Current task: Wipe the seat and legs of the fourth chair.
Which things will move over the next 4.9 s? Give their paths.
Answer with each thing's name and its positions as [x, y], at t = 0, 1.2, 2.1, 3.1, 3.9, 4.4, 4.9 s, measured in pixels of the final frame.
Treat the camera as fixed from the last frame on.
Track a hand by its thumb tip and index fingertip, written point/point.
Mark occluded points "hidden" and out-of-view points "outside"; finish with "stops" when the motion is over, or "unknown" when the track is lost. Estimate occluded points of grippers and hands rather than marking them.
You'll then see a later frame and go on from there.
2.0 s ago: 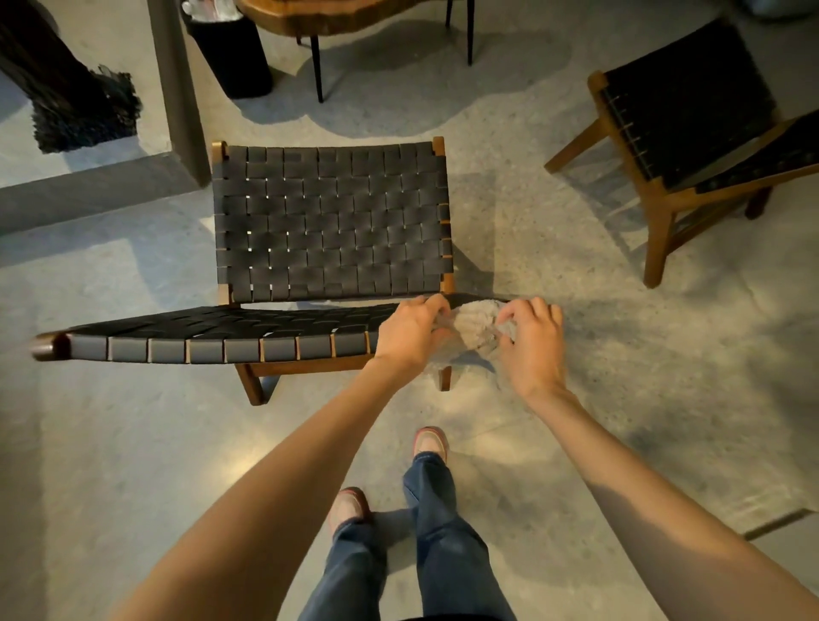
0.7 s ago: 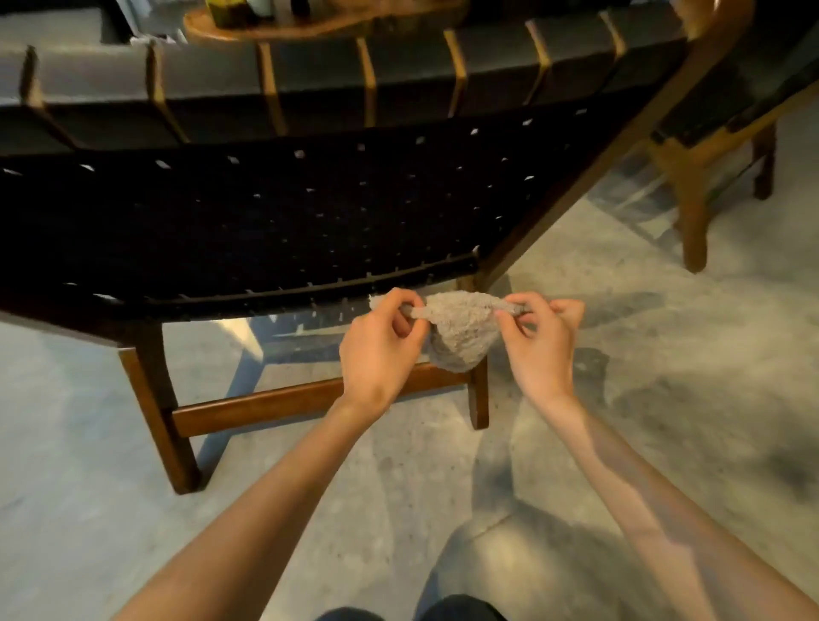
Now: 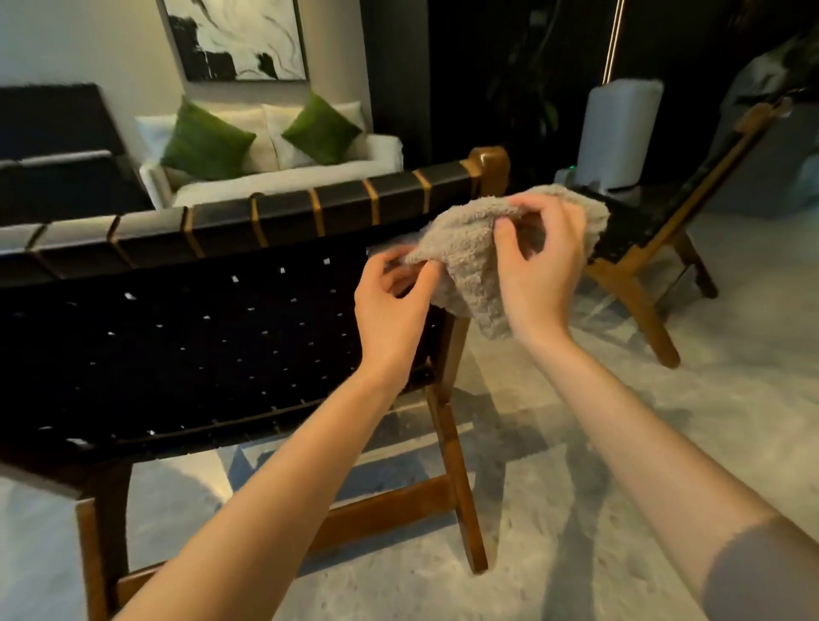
grey fluffy cleaning cloth: [480, 253] [460, 297] [449, 417] [447, 443] [488, 463] [448, 458] [454, 483]
left hand: [436, 264]/[415, 245] [450, 300]/[445, 288] [438, 404]/[439, 408] [439, 424]/[440, 423] [420, 483]/[420, 457] [399, 498]/[400, 464] [398, 508]/[406, 474]
right hand: [505, 217]/[509, 206] [476, 284]/[485, 310] [463, 394]/[463, 411] [451, 417]/[446, 425] [531, 446]/[533, 464] [451, 440]/[455, 427] [444, 476]/[465, 446]

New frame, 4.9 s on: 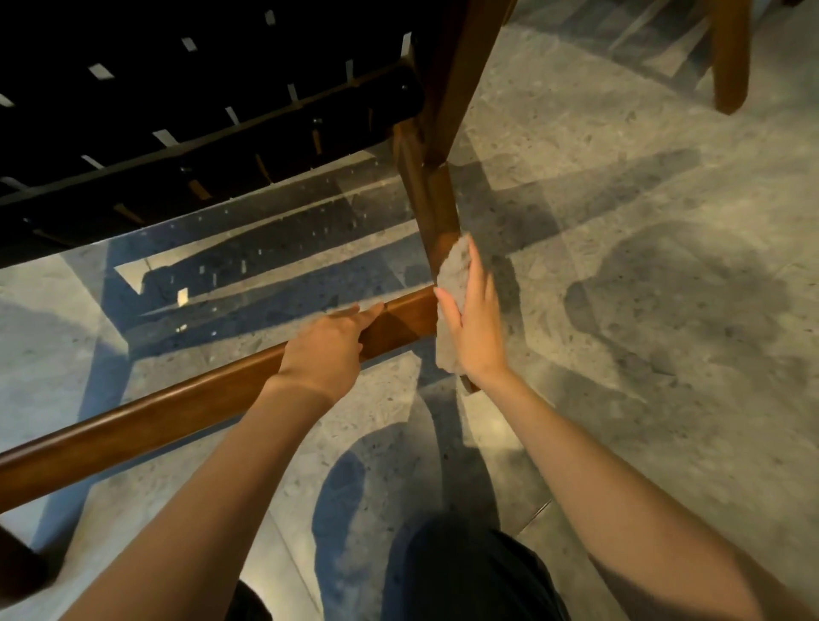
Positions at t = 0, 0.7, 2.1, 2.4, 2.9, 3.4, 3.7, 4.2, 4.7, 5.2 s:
grey fluffy cleaning cloth: [450, 294] [432, 224] [443, 201] [453, 185] [431, 176] [447, 270] [370, 318] [355, 372] [335, 372] [350, 337]
left hand: [365, 339]/[372, 288] [367, 336]/[372, 288] [335, 368]/[344, 312] [340, 366]/[348, 312] [337, 364]/[347, 310] [320, 372]/[325, 317] [257, 379]/[256, 326] [307, 365]/[297, 316] [289, 374]/[270, 376] [323, 324]/[303, 290]
right hand: [434, 286]/[470, 238] [414, 161]/[443, 133] [416, 244]/[398, 199] [408, 235]/[401, 186] [405, 232]/[409, 197] [398, 293]/[407, 290] [318, 338]/[319, 320] [331, 344]/[326, 336] [384, 306]/[384, 301] [385, 316]/[370, 271]

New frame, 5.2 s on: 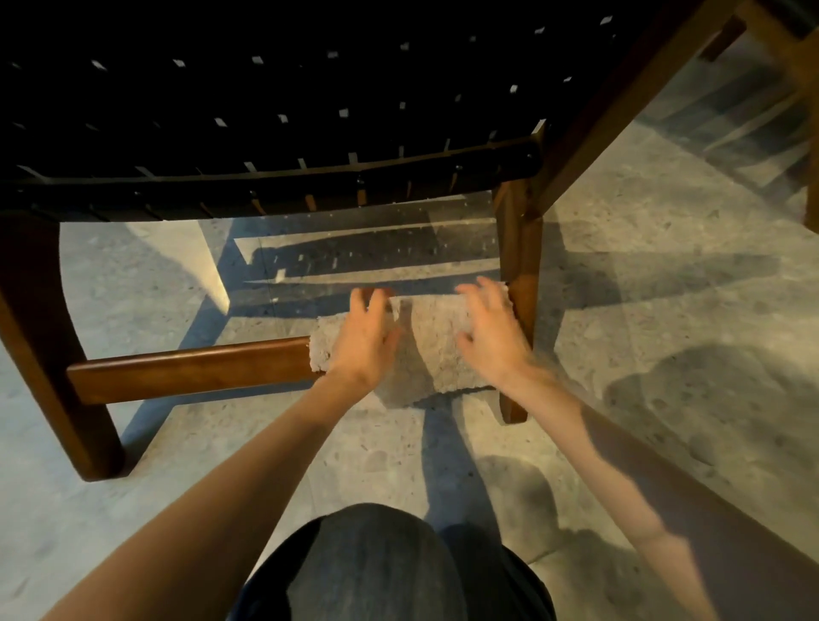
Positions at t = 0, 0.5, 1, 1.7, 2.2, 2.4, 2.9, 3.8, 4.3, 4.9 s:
grey fluffy cleaning cloth: [422, 341] [419, 347] [269, 364] [191, 371] [400, 347] [429, 344] [402, 347] [390, 386] [419, 380] [415, 373]
left hand: [403, 323]/[395, 292] [403, 369]/[406, 312] [253, 393]/[246, 335] [175, 400]/[155, 349] [387, 361]/[377, 312] [428, 362]/[415, 313] [355, 320]/[360, 308] [361, 401]/[354, 399] [376, 376]/[399, 375] [372, 382]/[376, 368]
right hand: [456, 330]/[453, 290] [440, 367]/[440, 308] [286, 380]/[286, 317] [208, 386]/[202, 323] [415, 361]/[423, 312] [437, 355]/[446, 311] [444, 323]/[431, 306] [420, 397]/[448, 394] [460, 376]/[458, 378] [464, 365]/[477, 350]

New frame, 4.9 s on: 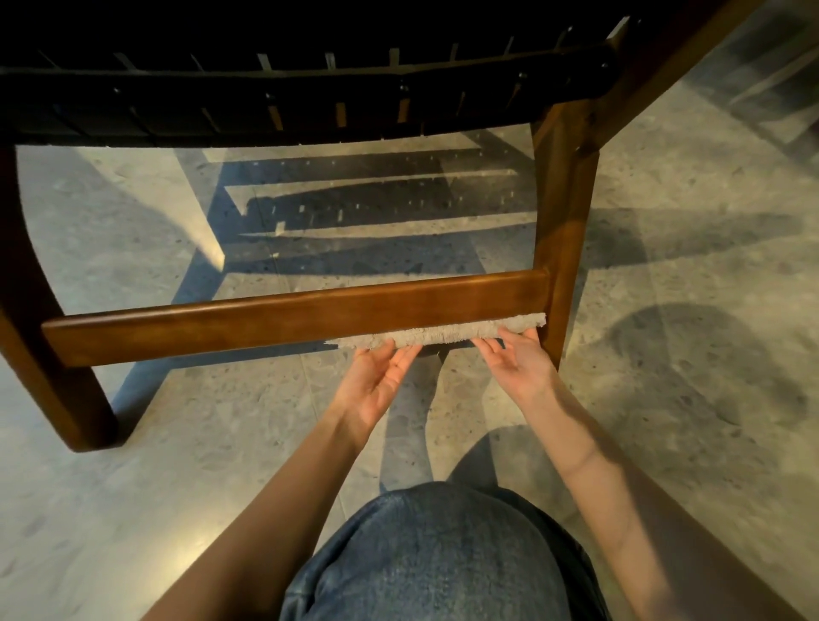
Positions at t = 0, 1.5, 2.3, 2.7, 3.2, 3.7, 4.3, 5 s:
grey fluffy cleaning cloth: [442, 333] [412, 339] [508, 104] [558, 103] [391, 158] [405, 27] outside hidden
left hand: [398, 342]/[398, 327] [363, 344]/[378, 332] [465, 158]/[415, 70] [527, 127]/[502, 20] outside outside unknown
right hand: [496, 324]/[506, 309] [486, 341]/[481, 341] [598, 23]/outside outside [536, 98]/[606, 39] [373, 107]/outside unknown

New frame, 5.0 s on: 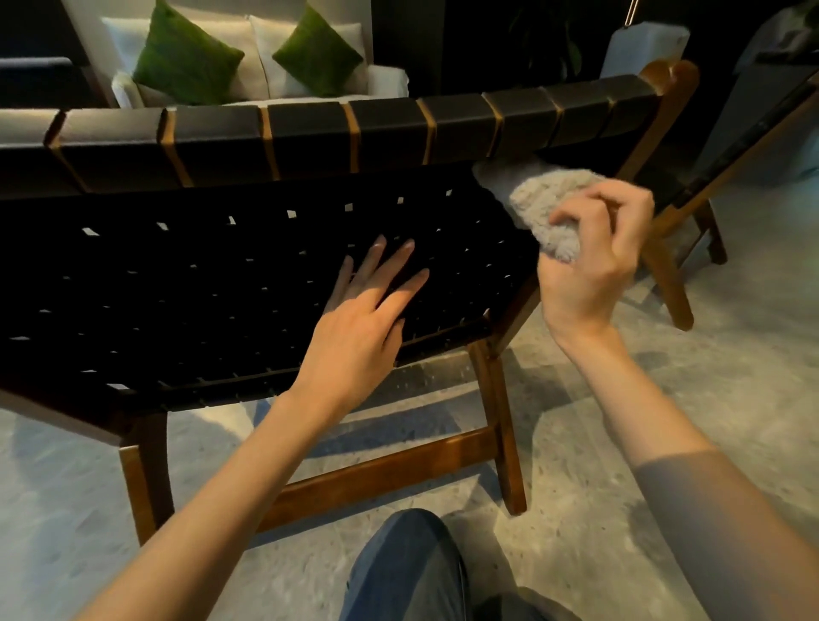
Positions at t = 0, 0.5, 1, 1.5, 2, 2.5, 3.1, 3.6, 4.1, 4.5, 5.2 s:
grey fluffy cleaning cloth: [548, 202] [518, 214] [472, 321] [475, 196] [422, 317] [415, 294] [394, 274] [370, 346] [328, 212] [332, 345] [262, 226]
left hand: [397, 315]/[419, 264] [363, 317]/[402, 262] [352, 347]/[390, 296] [317, 323]/[346, 261] [303, 325]/[348, 275] [282, 327]/[320, 263] [272, 332]/[299, 271] [246, 346]/[268, 285] [211, 337]/[212, 257] [210, 343]/[212, 267] [119, 381]/[116, 278]
right hand: [579, 192]/[563, 210] [489, 233]/[488, 218] [465, 336]/[445, 320] [458, 212]/[453, 200] [412, 345]/[399, 324] [410, 309]/[400, 296] [377, 300]/[362, 273] [375, 366]/[353, 353] [310, 255]/[283, 224] [335, 374]/[308, 349] [268, 241]/[195, 212]

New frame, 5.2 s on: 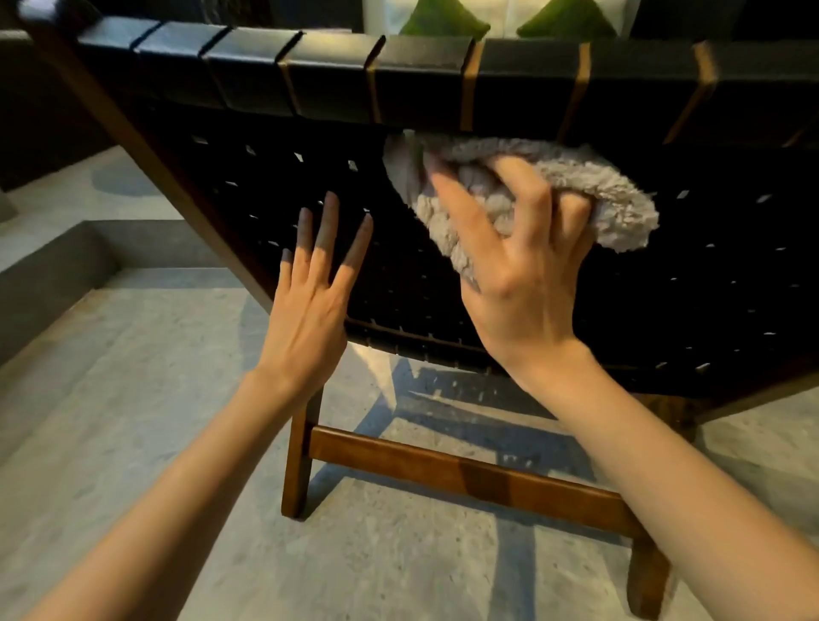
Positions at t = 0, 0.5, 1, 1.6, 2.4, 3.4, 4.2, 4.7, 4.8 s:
grey fluffy cleaning cloth: [512, 192] [454, 313] [405, 302] [375, 236] [289, 190] [365, 327] [230, 178] [332, 313] [343, 334]
left hand: [328, 302]/[357, 213] [324, 301]/[355, 230] [290, 303]/[315, 229] [265, 300]/[285, 228] [183, 286]/[158, 191] [191, 289]/[165, 199] [144, 262]/[125, 160] [215, 320]/[211, 246] [217, 323]/[213, 253]
right hand: [511, 210]/[452, 164] [450, 323]/[425, 300] [424, 313]/[378, 285] [384, 246]/[346, 203] [316, 205]/[252, 160] [337, 341]/[335, 313] [216, 189]/[220, 161] [301, 325]/[324, 316] [313, 341]/[335, 327]

